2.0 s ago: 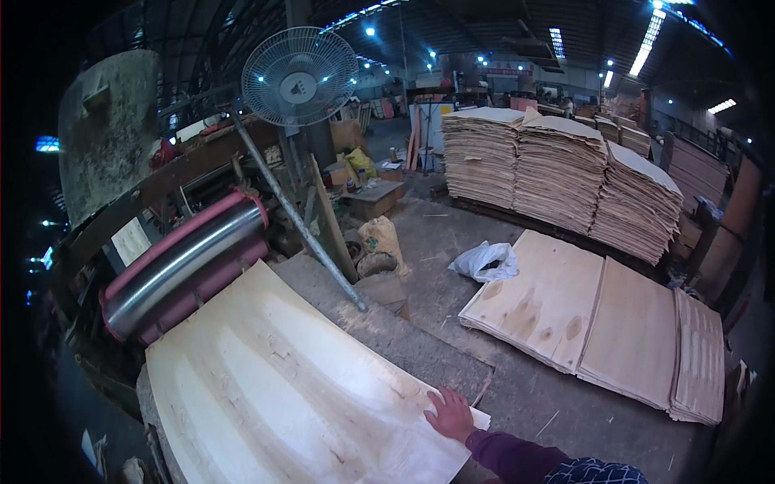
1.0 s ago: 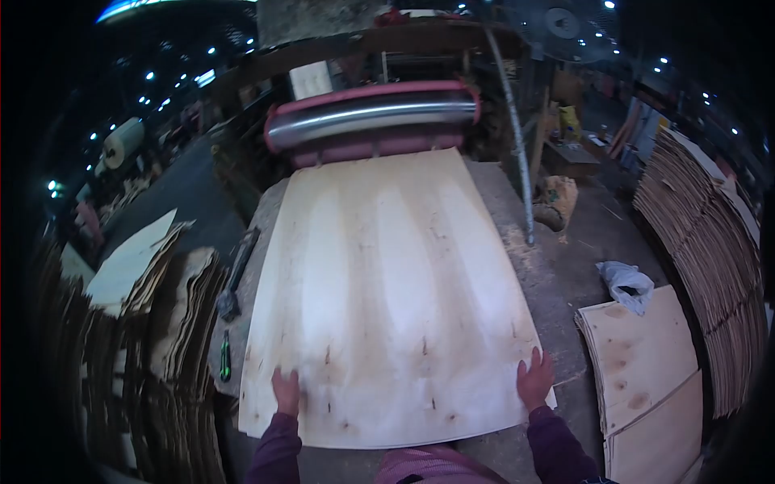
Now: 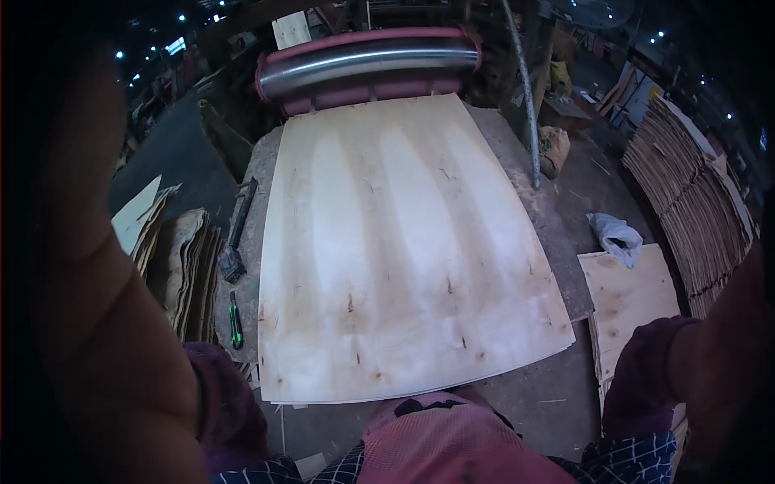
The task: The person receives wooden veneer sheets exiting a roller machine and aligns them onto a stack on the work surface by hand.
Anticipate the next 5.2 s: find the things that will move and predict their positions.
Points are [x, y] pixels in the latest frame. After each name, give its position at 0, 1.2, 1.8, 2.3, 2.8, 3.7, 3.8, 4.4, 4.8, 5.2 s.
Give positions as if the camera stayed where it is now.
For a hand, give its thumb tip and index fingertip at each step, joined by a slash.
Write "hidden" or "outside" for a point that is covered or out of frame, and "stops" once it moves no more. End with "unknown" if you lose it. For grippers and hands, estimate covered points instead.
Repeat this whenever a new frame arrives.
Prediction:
right hand: [669, 302]/[703, 238] [692, 373]/[737, 293] [711, 365]/[747, 291] [725, 313]/[743, 206] [540, 229]/[569, 130] [514, 326]/[521, 313] [516, 332]/[526, 318] [515, 330]/[534, 317] [508, 329]/[533, 317] unknown

